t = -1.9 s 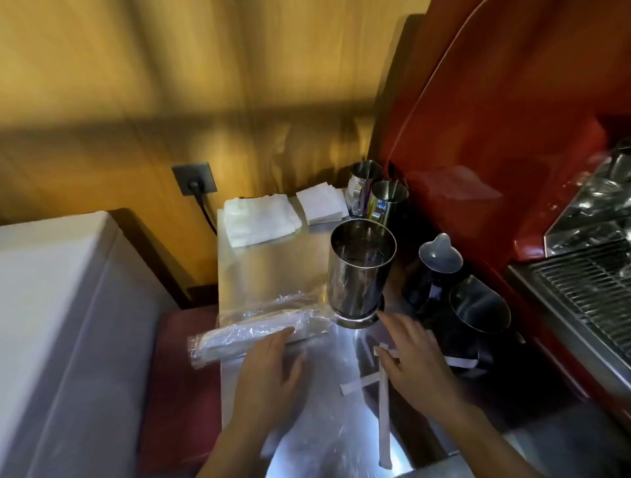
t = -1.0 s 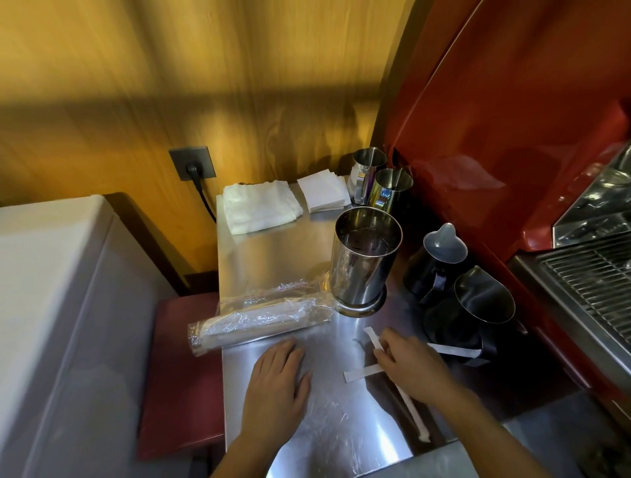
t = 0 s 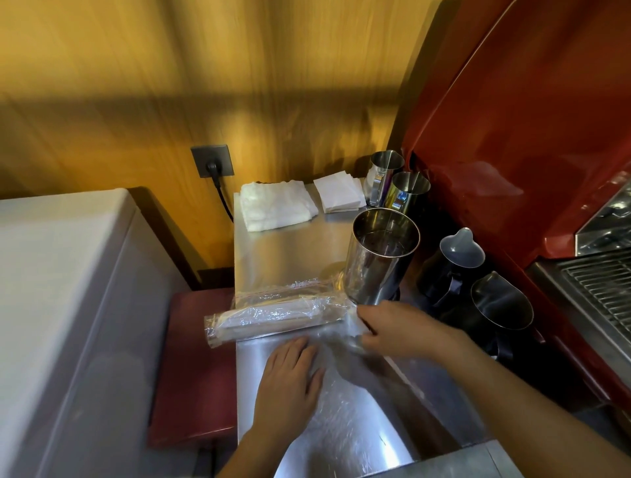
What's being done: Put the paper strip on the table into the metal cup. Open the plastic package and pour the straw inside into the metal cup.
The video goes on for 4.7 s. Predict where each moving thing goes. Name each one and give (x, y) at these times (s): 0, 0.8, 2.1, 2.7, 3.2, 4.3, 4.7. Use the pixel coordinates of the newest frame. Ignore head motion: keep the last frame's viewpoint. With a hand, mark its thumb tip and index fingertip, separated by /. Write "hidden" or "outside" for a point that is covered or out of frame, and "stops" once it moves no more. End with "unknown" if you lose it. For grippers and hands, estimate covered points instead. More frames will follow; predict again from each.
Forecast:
white paper strip: (392, 365) (367, 241) hidden hidden hidden hidden hidden
white paper strip: (376, 329) (389, 245) hidden hidden hidden hidden hidden
white paper strip: (454, 350) (454, 350) (412, 289) (405, 222) hidden (371, 237) (371, 237)
clear plastic bag: (276, 312) (276, 312) (276, 312) (276, 312) (276, 312) (276, 333) (279, 342)
bundle of paper-wrapped straws: (274, 316) (274, 316) (274, 316) (274, 316) (274, 316) (277, 344) (277, 357)
left hand: (319, 373)/(315, 350) (319, 375)/(315, 353) (315, 378)/(312, 357) (317, 374)/(314, 357) (313, 373)/(315, 352) (294, 365)/(284, 335) (291, 361)/(286, 333)
right hand: (359, 334)/(372, 332) (387, 228)/(394, 230) (415, 299)/(417, 294) (403, 204)/(404, 209) (366, 224)/(366, 225) (288, 314)/(296, 309) (295, 315)/(298, 312)

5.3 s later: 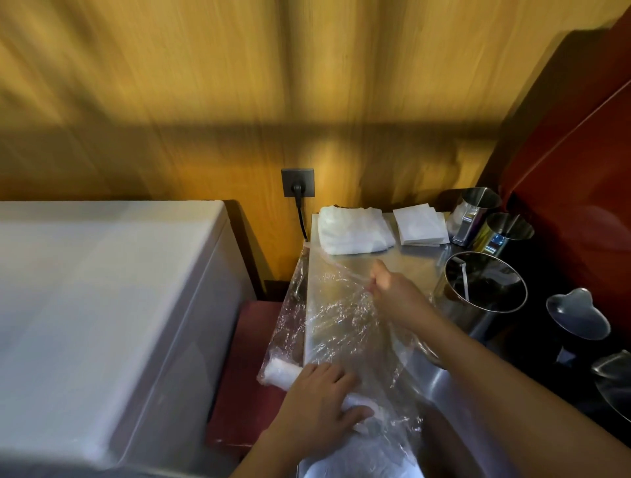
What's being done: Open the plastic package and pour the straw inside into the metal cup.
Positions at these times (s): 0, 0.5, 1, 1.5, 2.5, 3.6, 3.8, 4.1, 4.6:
clear plastic bag: (337, 340) (342, 318) (354, 308) (351, 322) (322, 294) (311, 216) (309, 218) (310, 259) (324, 267)
bundle of paper-wrapped straws: (320, 392) (319, 381) (333, 378) (337, 378) (331, 367) (381, 298) (387, 289) (400, 312) (407, 309)
left hand: (375, 408)/(356, 380) (370, 412)/(363, 392) (364, 419)/(361, 388) (377, 234)/(380, 194) (401, 185)/(394, 190) (386, 194)/(378, 193) (375, 185)/(362, 183) (351, 204)/(347, 205) (368, 218)/(364, 221)
right hand: (369, 284)/(371, 284) (373, 225)/(380, 228) (367, 216)/(375, 215) (362, 232)/(363, 228) (395, 241)/(392, 239) (425, 263)/(427, 263) (439, 244)/(436, 243) (437, 249)/(434, 253) (431, 263)/(442, 247)

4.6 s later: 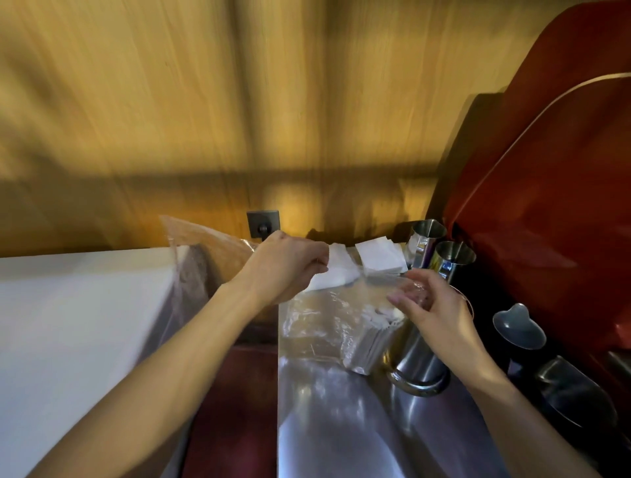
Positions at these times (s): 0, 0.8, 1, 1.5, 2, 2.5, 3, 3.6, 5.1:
clear plastic bag: (291, 306) (294, 339) (276, 336) (294, 302) (297, 275) (304, 217) (408, 206) (527, 248) (587, 226)
bundle of paper-wrapped straws: (371, 338) (344, 354) (333, 348) (319, 347) (316, 319) (334, 280) (421, 289) (545, 335) (596, 330)
left hand: (328, 256)/(325, 258) (286, 283)/(287, 290) (294, 279)/(287, 278) (289, 257)/(288, 268) (293, 226)/(294, 229) (279, 146)/(287, 152) (384, 104)/(390, 115) (519, 156)/(512, 166) outside
right hand: (388, 293)/(396, 277) (351, 287)/(348, 298) (361, 269)/(357, 282) (404, 270)/(401, 282) (418, 260)/(410, 267) (450, 160)/(445, 169) outside outside outside

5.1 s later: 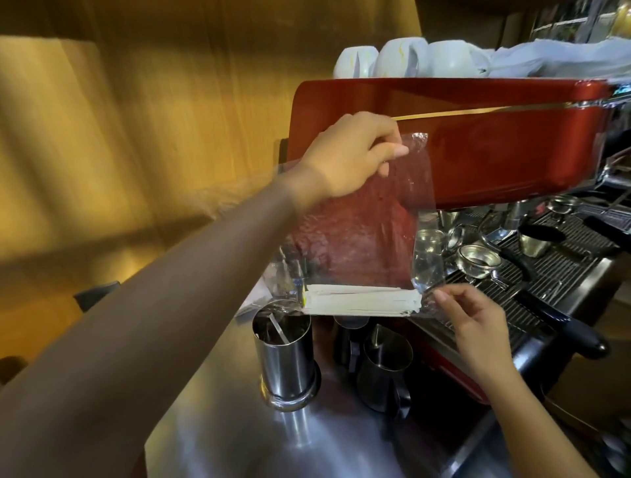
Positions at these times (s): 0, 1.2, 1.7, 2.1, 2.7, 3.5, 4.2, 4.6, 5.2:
clear plastic bag: (335, 232) (344, 214) (308, 216) (284, 216) (261, 237) (262, 244) (249, 231) (265, 229) (255, 202)
bundle of paper-wrapped straws: (361, 301) (386, 287) (347, 292) (325, 284) (306, 288) (299, 295) (293, 281) (300, 287) (273, 300)
left hand: (404, 144)/(395, 161) (372, 100)/(368, 112) (298, 123)/(299, 133) (256, 118)/(258, 128) (228, 221)/(221, 200) (211, 266)/(211, 250) (172, 260)/(166, 256) (183, 275)/(180, 275) (166, 255)/(165, 258)
right hand: (433, 292)/(431, 294) (468, 244)/(462, 246) (424, 228)/(420, 229) (393, 206)/(390, 208) (340, 195)/(338, 199) (326, 244)/(323, 245) (325, 214)/(321, 214) (329, 239)/(321, 246) (318, 218)/(313, 221)

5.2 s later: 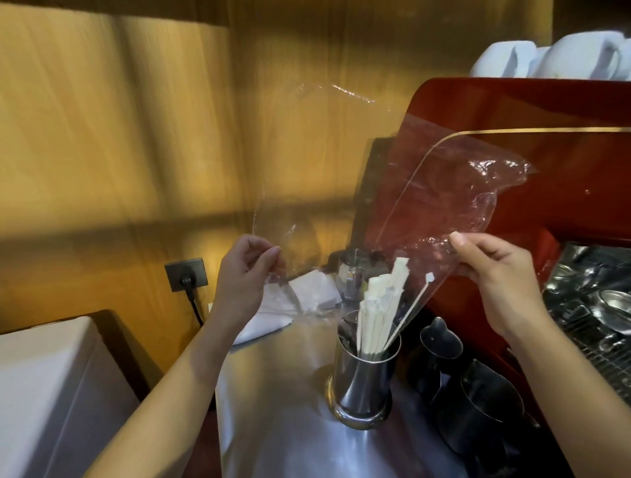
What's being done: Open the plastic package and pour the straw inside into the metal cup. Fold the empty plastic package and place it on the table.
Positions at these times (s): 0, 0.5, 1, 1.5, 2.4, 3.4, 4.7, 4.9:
clear plastic bag: (380, 207) (384, 205) (375, 187) (374, 221) (362, 185) (279, 342) (290, 425) (303, 414)
bundle of paper-wrapped straws: (381, 315) (361, 339) stops
left hand: (276, 248)/(276, 251) (288, 254)/(294, 258) (282, 246)/(287, 247) (301, 266)/(307, 269) (277, 240)/(279, 243) (185, 341)/(191, 361) (163, 365)/(184, 346) (202, 381)/(208, 379)
right hand: (452, 235)/(443, 238) (453, 240)/(444, 245) (442, 251)/(438, 250) (454, 248)/(452, 247) (463, 196)/(465, 198) (345, 312)/(344, 310) (374, 339)/(368, 349) (380, 335)/(373, 343)

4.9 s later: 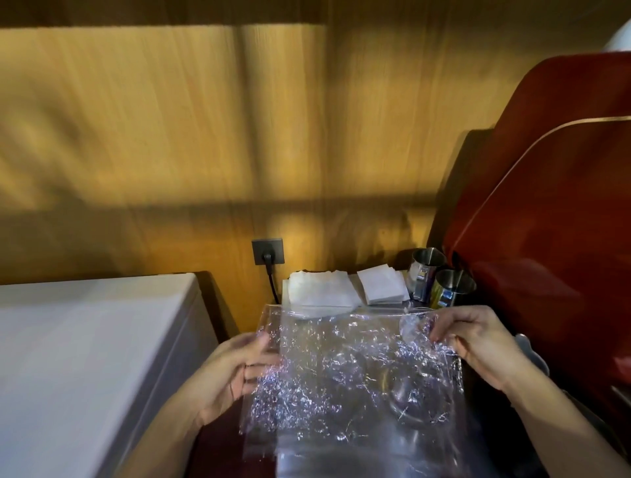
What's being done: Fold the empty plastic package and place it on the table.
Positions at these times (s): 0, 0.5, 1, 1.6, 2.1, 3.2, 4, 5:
clear plastic bag: (353, 389) (329, 358) (346, 346) (356, 330) (360, 355) (370, 438) (339, 406) (324, 359)
left hand: (270, 336)/(275, 338) (283, 326)/(282, 315) (285, 290)/(295, 292) (326, 334)/(323, 332) (307, 334)/(314, 333) (370, 410)/(370, 398) (321, 399)/(312, 384) (325, 366)/(311, 345)
right hand: (443, 336)/(434, 340) (421, 314)/(414, 292) (390, 329)/(390, 324) (403, 324)/(400, 320) (417, 338)/(408, 332) (380, 375)/(354, 325) (359, 397)/(369, 363) (337, 352)/(348, 334)

